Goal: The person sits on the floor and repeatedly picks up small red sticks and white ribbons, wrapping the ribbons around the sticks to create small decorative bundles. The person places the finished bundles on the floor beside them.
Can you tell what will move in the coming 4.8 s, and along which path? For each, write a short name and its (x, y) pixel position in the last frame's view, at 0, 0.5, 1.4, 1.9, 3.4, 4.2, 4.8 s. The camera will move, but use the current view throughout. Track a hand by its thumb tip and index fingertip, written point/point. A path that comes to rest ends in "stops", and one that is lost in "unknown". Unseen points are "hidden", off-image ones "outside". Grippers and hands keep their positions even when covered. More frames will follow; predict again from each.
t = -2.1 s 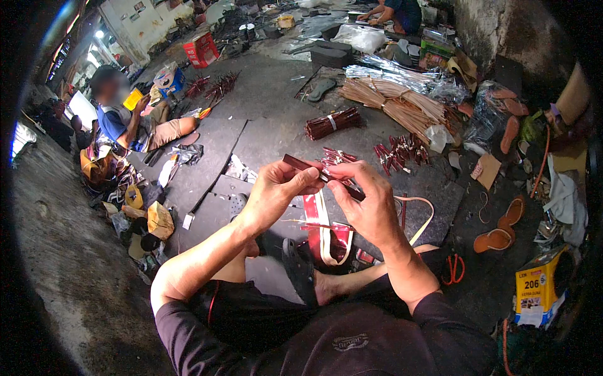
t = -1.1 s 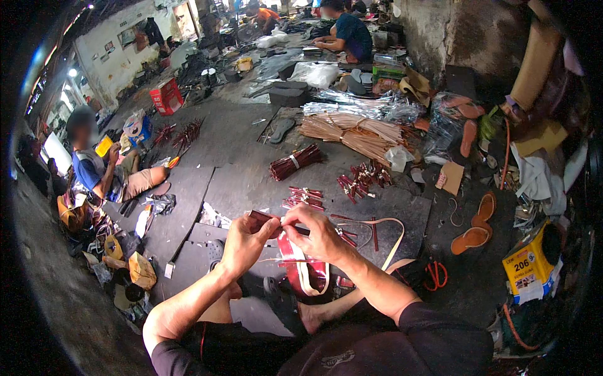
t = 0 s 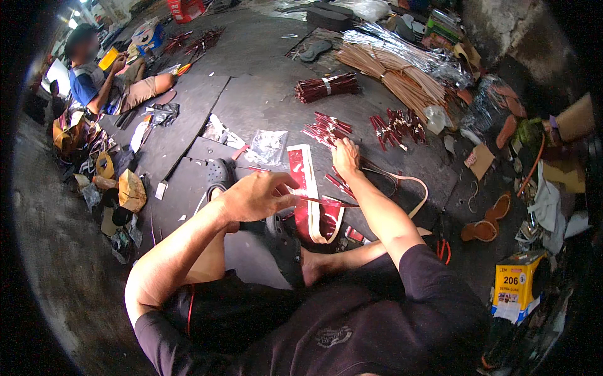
dark red strap with metal ornament: (330, 141) (305, 141) (330, 162) (328, 165) hidden hidden hidden
dark red strap with metal ornament: hidden hidden hidden hidden hidden (310, 152) (319, 163)
left hand: (296, 199)/(294, 187) (289, 154)/(288, 148) (319, 152)/(320, 156) (324, 159)/(320, 159) (292, 184)/(286, 170) (289, 163)/(288, 158) (316, 161)/(316, 167)
right hand: (334, 149)/(336, 145) (332, 159)/(331, 159) (341, 172)/(345, 163) (337, 174)/(342, 167) (338, 156)/(340, 155) (332, 168)/(331, 172) (327, 174)/(331, 167)

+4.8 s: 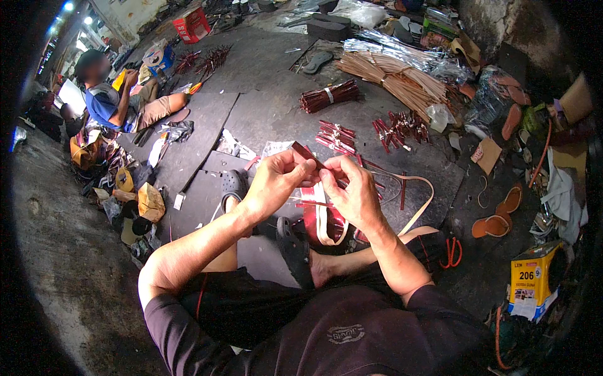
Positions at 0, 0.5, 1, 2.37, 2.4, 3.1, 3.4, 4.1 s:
dark red strap with metal ornament: hidden hidden (336, 146) (353, 179) (351, 177) hidden hidden hidden
dark red strap with metal ornament: hidden hidden hidden hidden hidden (339, 144) (313, 129) (313, 153)
left hand: (311, 163)/(312, 169) (287, 158)/(294, 154) (287, 177)/(288, 171) (288, 160)/(291, 156) (289, 163)/(292, 160) (302, 175)/(306, 168) (275, 124)/(278, 126) (278, 129)/(283, 129)
right hand: (322, 174)/(327, 168) (354, 159)/(355, 158) (342, 153)/(343, 149) (361, 182)/(363, 176) (360, 182)/(362, 177) (347, 150)/(350, 147) (343, 145)/(344, 144) (344, 170)/(342, 165)

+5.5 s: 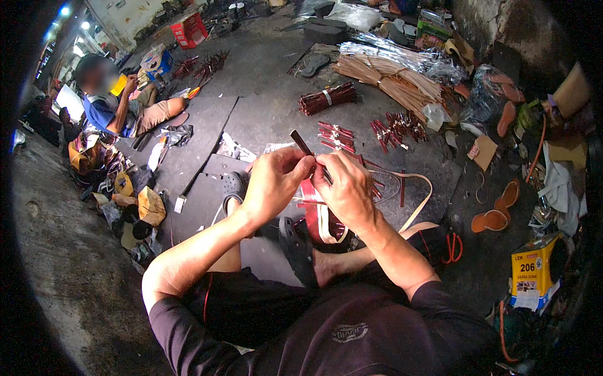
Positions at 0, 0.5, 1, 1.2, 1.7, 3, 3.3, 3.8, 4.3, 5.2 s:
dark red strap with metal ornament: (312, 158) (310, 160) (308, 166) (314, 158) (317, 163) (315, 164) (303, 153) (359, 167) hidden hidden
left hand: (309, 160)/(305, 164) (307, 163)/(302, 160) (308, 167)/(304, 164) (309, 156)/(309, 158) (312, 166)/(309, 163) (312, 168)/(308, 158) (298, 150)/(298, 144) (282, 168)/(288, 163) (291, 176)/(291, 169) (311, 155)/(314, 148)
right hand: (318, 167)/(321, 161) (313, 167)/(319, 163) (316, 175)/(317, 166) (324, 171)/(325, 159) (321, 171)/(328, 164) (315, 169)/(318, 166) (331, 171)/(328, 169) (362, 167)/(365, 165) (344, 148)/(347, 149) (340, 156)/(340, 155)

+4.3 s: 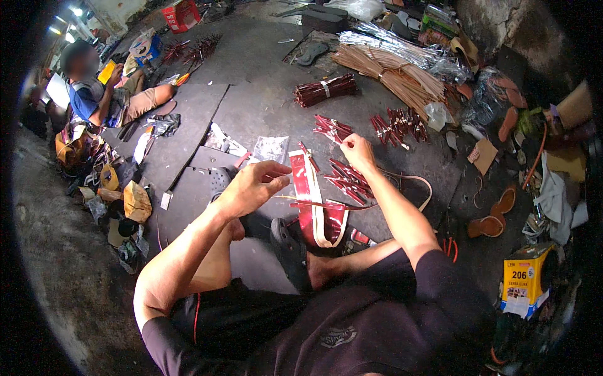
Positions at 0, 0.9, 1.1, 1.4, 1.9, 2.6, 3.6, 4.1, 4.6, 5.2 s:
dark red strap with metal ornament: (336, 139) (334, 152) (349, 160) hidden hidden hidden hidden hidden hidden hidden
dark red strap with metal ornament: hidden hidden hidden (338, 142) (319, 143) (326, 168) (321, 173) (319, 174) (310, 171) (315, 172)
left hand: (287, 180)/(287, 171) (312, 161)/(315, 150) (294, 161)/(299, 156) (293, 167)/(297, 164) (291, 170)/(290, 165) (314, 160)/(320, 162) (315, 173)/(314, 170) (317, 178)/(313, 169) (308, 174)/(302, 168) (308, 159)/(315, 167)
right hand: (342, 145)/(345, 145) (343, 159)/(342, 157) (351, 163)/(353, 161) (344, 150)/(347, 148) (337, 156)/(338, 158) (335, 180)/(340, 169) (329, 183)/(327, 174) (320, 181)/(329, 178) (314, 181)/(319, 174) (326, 182)/(324, 172)

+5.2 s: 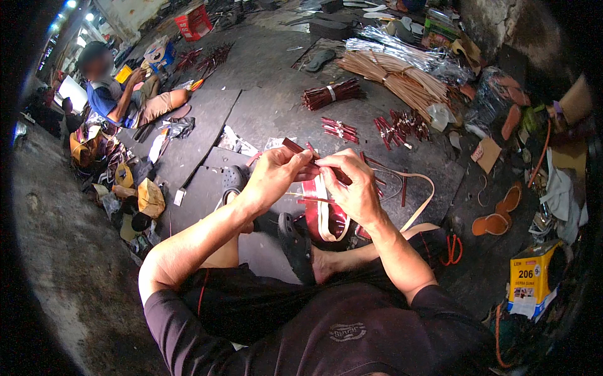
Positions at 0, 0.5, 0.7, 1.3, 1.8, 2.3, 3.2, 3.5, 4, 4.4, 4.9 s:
dark red strap with metal ornament: (316, 162) (316, 166) (317, 164) (365, 167) hidden hidden hidden hidden hidden hidden hidden
dark red strap with metal ornament: hidden hidden hidden hidden (348, 136) (355, 131) (365, 142) (363, 159) (365, 156) stops
dark red strap with metal ornament: hidden hidden hidden hidden hidden hidden hidden hidden (346, 134) (324, 149) (338, 164)
left hand: (309, 150)/(316, 159) (312, 158)/(312, 170) (314, 158)/(313, 167) (307, 172)/(309, 168) (300, 184)/(303, 178) (311, 176)/(313, 172) (320, 155)/(323, 153) (314, 183)/(317, 177) (306, 191)/(308, 184) (301, 139)/(310, 148) (323, 154)/(327, 160)
right hand: (325, 171)/(323, 161) (325, 175)/(323, 168) (327, 172)/(325, 166) (369, 167)/(371, 165) (354, 141)/(355, 139) (364, 137)/(364, 138) (375, 148)/(372, 144) (361, 162)/(364, 157) (352, 141)/(353, 139) (341, 166)/(346, 158) (343, 170)/(340, 169)

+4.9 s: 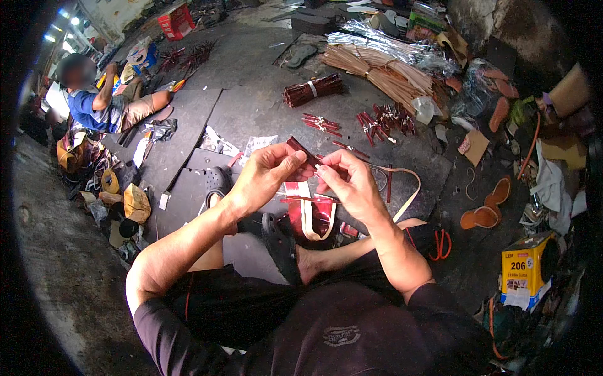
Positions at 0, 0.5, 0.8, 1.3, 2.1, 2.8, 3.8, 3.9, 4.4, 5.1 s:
dark red strap with metal ornament: (316, 164) (303, 163) (301, 167) (302, 169) (299, 165) hidden hidden hidden hidden hidden
dark red strap with metal ornament: hidden hidden hidden hidden hidden (325, 130) (298, 167) (299, 168) (297, 174) hidden
left hand: (299, 154)/(304, 161) (296, 156)/(301, 162) (297, 160)/(295, 169) (297, 171)/(294, 169) (293, 167)/(293, 164) (286, 192)/(284, 181) (286, 158)/(288, 165) (290, 161)/(292, 165) (295, 173)/(288, 162) (281, 178)/(282, 171)
right hand: (321, 170)/(319, 169) (316, 172)/(319, 161) (310, 176)/(311, 167) (307, 177)/(310, 167) (298, 173)/(297, 165) (336, 140)/(336, 136) (310, 177)/(313, 165) (304, 177)/(309, 165) (302, 181)/(301, 175) (331, 135)/(331, 132)

